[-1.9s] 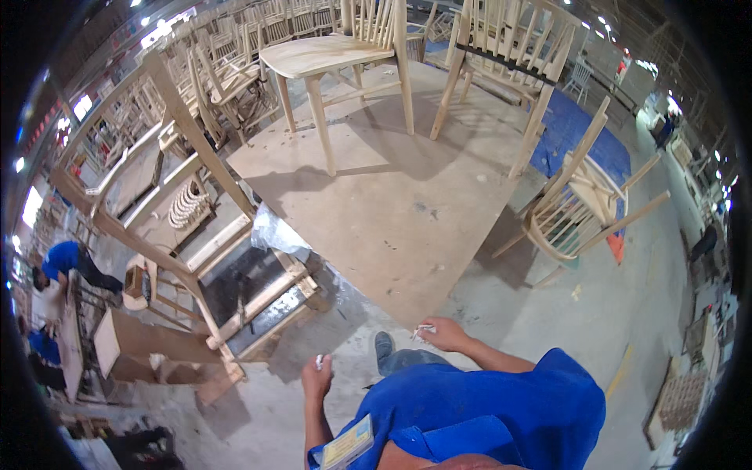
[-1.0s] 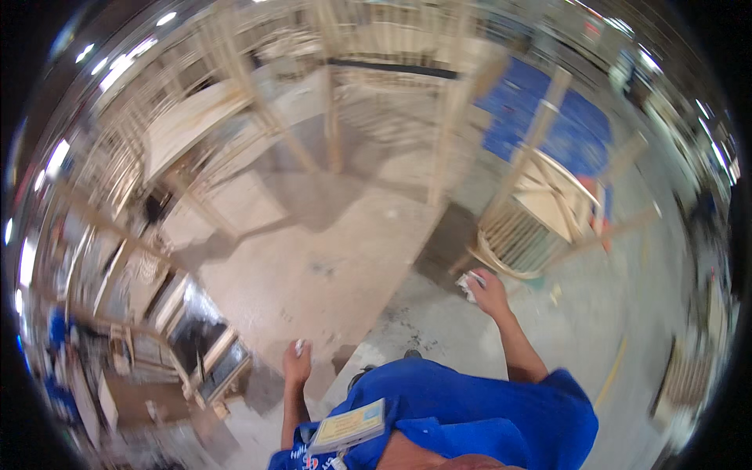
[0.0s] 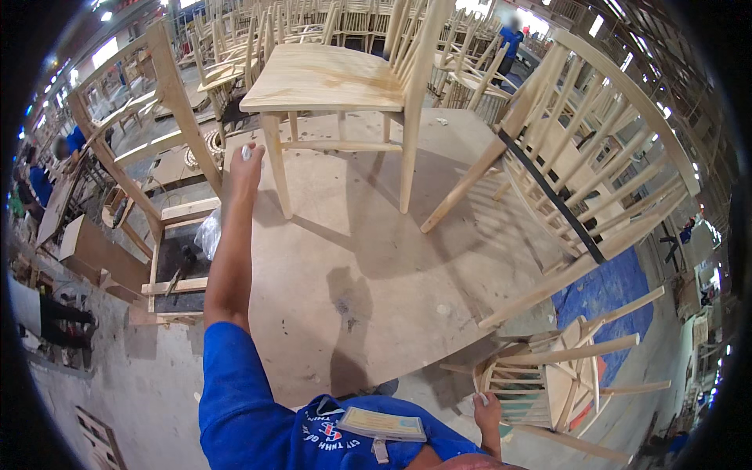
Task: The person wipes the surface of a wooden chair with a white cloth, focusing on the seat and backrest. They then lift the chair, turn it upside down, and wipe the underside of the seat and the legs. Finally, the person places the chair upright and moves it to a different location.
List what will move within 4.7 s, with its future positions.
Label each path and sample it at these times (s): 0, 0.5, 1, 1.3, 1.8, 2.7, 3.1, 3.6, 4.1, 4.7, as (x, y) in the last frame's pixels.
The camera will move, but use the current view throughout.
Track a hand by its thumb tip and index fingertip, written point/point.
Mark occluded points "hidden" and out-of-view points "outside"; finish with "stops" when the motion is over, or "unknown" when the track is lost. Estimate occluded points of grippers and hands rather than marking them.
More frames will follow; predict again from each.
wooden chair with amber-streaked seat: (329, 80) (323, 78) (288, 195) (279, 224) (307, 336) outside outside outside outside outside
white cloth: (483, 399) (442, 421) (438, 347) hidden hidden hidden hidden hidden hidden outside
small white bottle: (247, 153) (255, 221) (276, 309) hidden hidden hidden hidden hidden hidden hidden
left hand: (263, 146)/(255, 146) (291, 136)/(276, 136) (292, 314)/(288, 300) (120, 218)/(133, 216) (156, 225)/(185, 230) outside outside outside outside (416, 431)/(409, 433)
right hand: (475, 395)/(481, 395) (433, 417)/(442, 417) (434, 331)/(432, 336) (407, 222)/(375, 227) (393, 300)/(382, 302) outside outside outside outside outside

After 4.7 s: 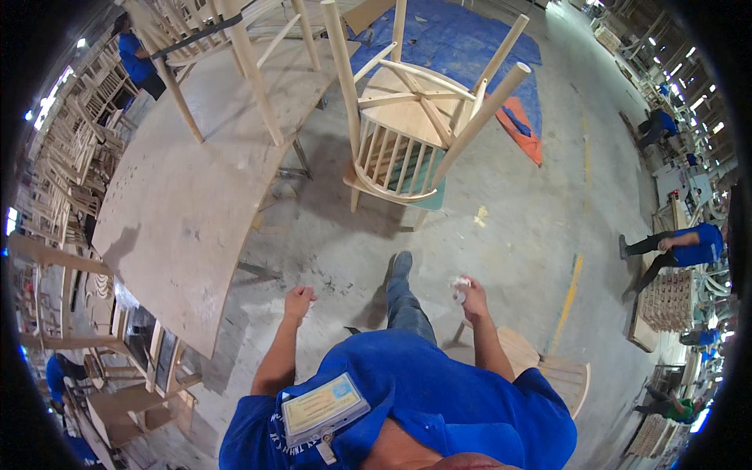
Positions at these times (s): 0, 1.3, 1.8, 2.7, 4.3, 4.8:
pale wooden spindle-back chair: (417, 103) (419, 95) (410, 67) (413, 68) (426, 79) (412, 92)
white cloth: (461, 289) (458, 89) (433, 151) (477, 213) (454, 174) (450, 218)
left hand: (314, 282)/(315, 289) (333, 36)/(331, 45) (343, 51)/(336, 51) (353, 64)/(347, 51) (320, 44)/(315, 51) (347, 72)/(343, 71)
right hand: (458, 280)/(459, 275) (463, 87)/(462, 87) (428, 150)/(430, 153) (482, 204)/(482, 207) (454, 170)/(451, 174) (451, 211)/(450, 217)

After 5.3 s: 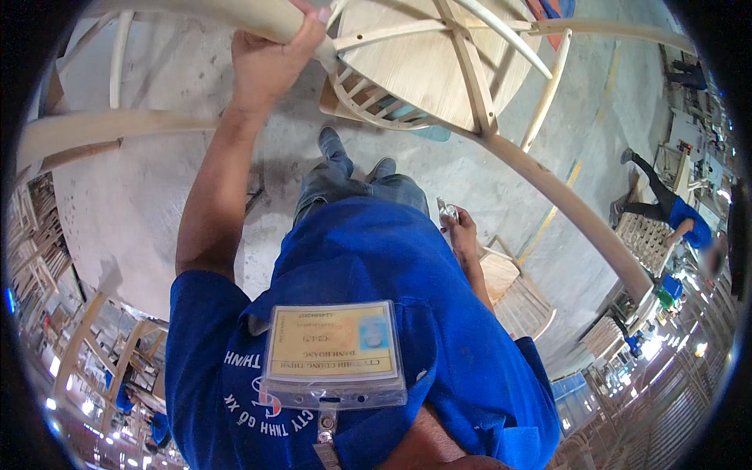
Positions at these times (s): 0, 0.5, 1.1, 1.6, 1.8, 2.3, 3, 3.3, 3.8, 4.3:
pale wooden spindle-back chair: (452, 29) (447, 64) (449, 42) (449, 42) (449, 42) (445, 53) (373, 207) (286, 361) (176, 346) (159, 365)
white cloth: (447, 213) (461, 243) (411, 281) (450, 211) (514, 174) (544, 154) outside outside hidden hidden
small white bottle: hidden hidden hidden hidden (283, 181) (364, 185) hidden hidden hidden hidden
left hand: (315, 17)/(308, 10) outside (280, 228)/(271, 225) (278, 182)/(278, 194) (308, 156)/(301, 163) (361, 154)/(362, 169) (317, 343)/(316, 325) (350, 408)/(337, 393) (313, 422)/(302, 413) (254, 453)/(251, 430)
right hand: (444, 213)/(445, 206) (459, 245)/(458, 243) (410, 272)/(412, 274) (443, 203)/(450, 201) (486, 177)/(524, 157) (569, 192)/(553, 159) outside outside (61, 388)/(65, 361) (175, 234)/(168, 223)

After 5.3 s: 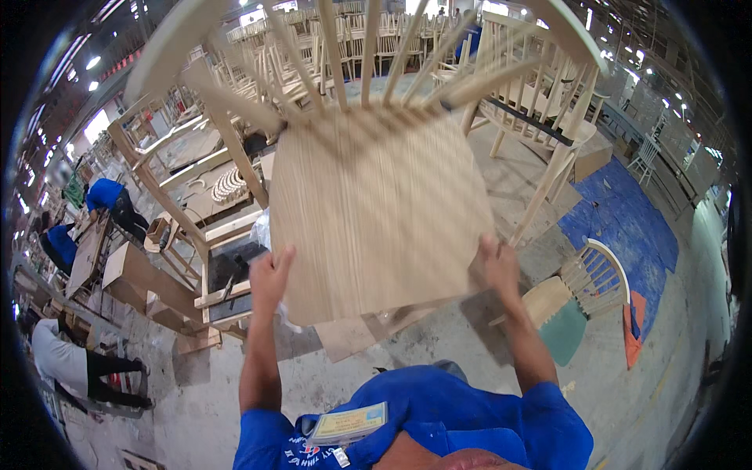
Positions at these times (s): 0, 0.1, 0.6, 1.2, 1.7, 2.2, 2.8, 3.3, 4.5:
pale wooden spindle-back chair: (378, 211) (375, 203) (375, 202) (347, 221) (330, 100) (346, 110) (361, 130) (348, 104) (340, 138)
white cloth: hidden hidden (498, 215) hidden hidden (454, 252) (302, 166) hidden hidden
small white bottle: (286, 315) (290, 311) (311, 290) hidden hidden hidden hidden (327, 241) (318, 225)
left hand: (292, 250)/(284, 264) (281, 222)/(280, 236) (279, 272)/(287, 262) (333, 288)/(319, 281) (312, 209)/(306, 222) (321, 220)/(316, 234) (323, 237)/(322, 250) (320, 215)/(316, 227) (303, 188)/(298, 203)
right hand: (483, 236)/(491, 252) (490, 197)/(492, 219) (488, 193)/(478, 192) (449, 264)/(445, 253) (457, 189)/(463, 194) (457, 235)/(455, 240) (300, 178)/(302, 180) (412, 274)/(411, 273) (395, 124)/(393, 120)

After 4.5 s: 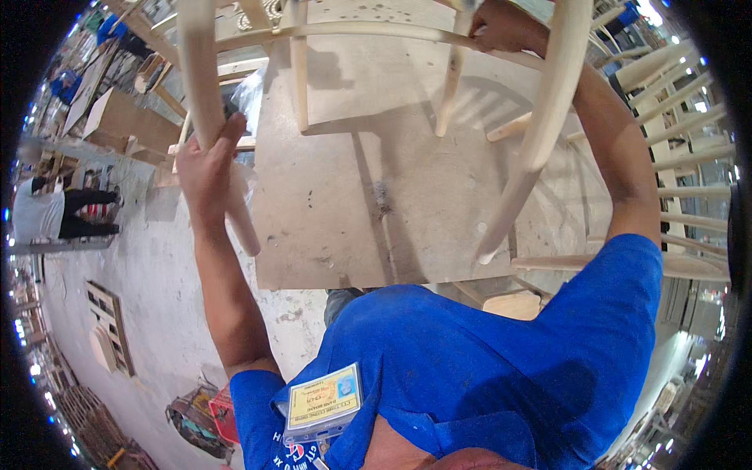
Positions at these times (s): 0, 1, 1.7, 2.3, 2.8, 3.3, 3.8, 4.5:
pale wooden spindle-back chair: (376, 18) outside (390, 45) (412, 63) (396, 69) (408, 102) (423, 99) (427, 100)
white cloth: hidden (569, 113) (500, 165) (400, 208) (299, 207) (343, 240) (406, 137) (390, 143)
small white bottle: (247, 182) hidden (193, 192) hidden hidden hidden hidden (342, 121)
left hand: (238, 117)/(232, 133) (233, 89)/(232, 98) (196, 127)/(201, 141) (449, 18)/(464, 21) (540, 216)/(515, 212) (377, 286)/(367, 282) (344, 80)/(333, 78) (356, 83)/(337, 81)
right hand: (472, 39)/(473, 31) (571, 93)/(556, 85) (511, 136)/(508, 142) (418, 184)/(405, 189) (299, 172)/(291, 185) (347, 221)/(338, 222) (405, 129)/(413, 129) (382, 138)/(387, 137)

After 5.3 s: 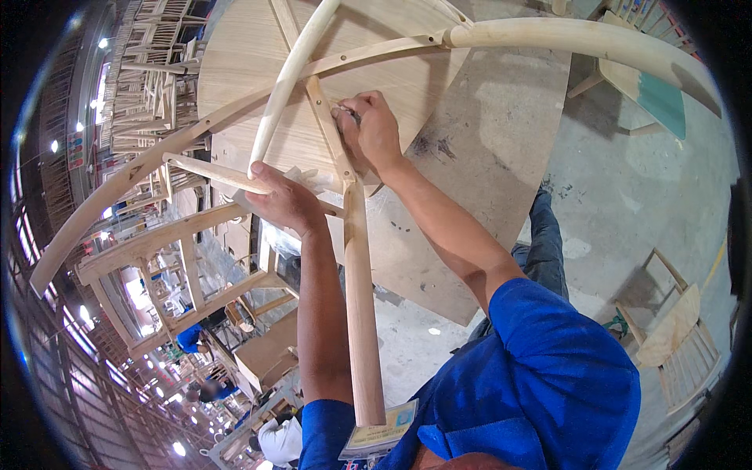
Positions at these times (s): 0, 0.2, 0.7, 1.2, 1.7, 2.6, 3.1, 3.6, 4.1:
pale wooden spindle-back chair: (309, 70) (307, 71) (306, 77) (307, 75) (301, 78) (297, 81) (308, 75) stops
white cloth: (345, 114) (343, 113) (347, 147) (342, 124) (340, 135) (362, 176) (350, 129) (421, 116) (469, 17)
small white bottle: (303, 179) (301, 180) (300, 183) (302, 181) (299, 184) (300, 188) (319, 189) hidden hidden
left hand: (254, 165)/(257, 176) (253, 166)/(256, 174) (252, 167)/(262, 177) (255, 168)/(263, 177) (253, 168)/(258, 179) (250, 171)/(259, 178) (262, 163)/(268, 174) (268, 173)/(272, 182) (275, 164)/(279, 173)
right hand: (341, 116)/(343, 105) (338, 115)/(339, 108) (344, 135)/(345, 132) (340, 129)/(341, 126) (341, 121)/(342, 119) (366, 172)/(359, 161) (367, 138)/(355, 130) (419, 118)/(410, 107) (474, 7)/(454, 1)

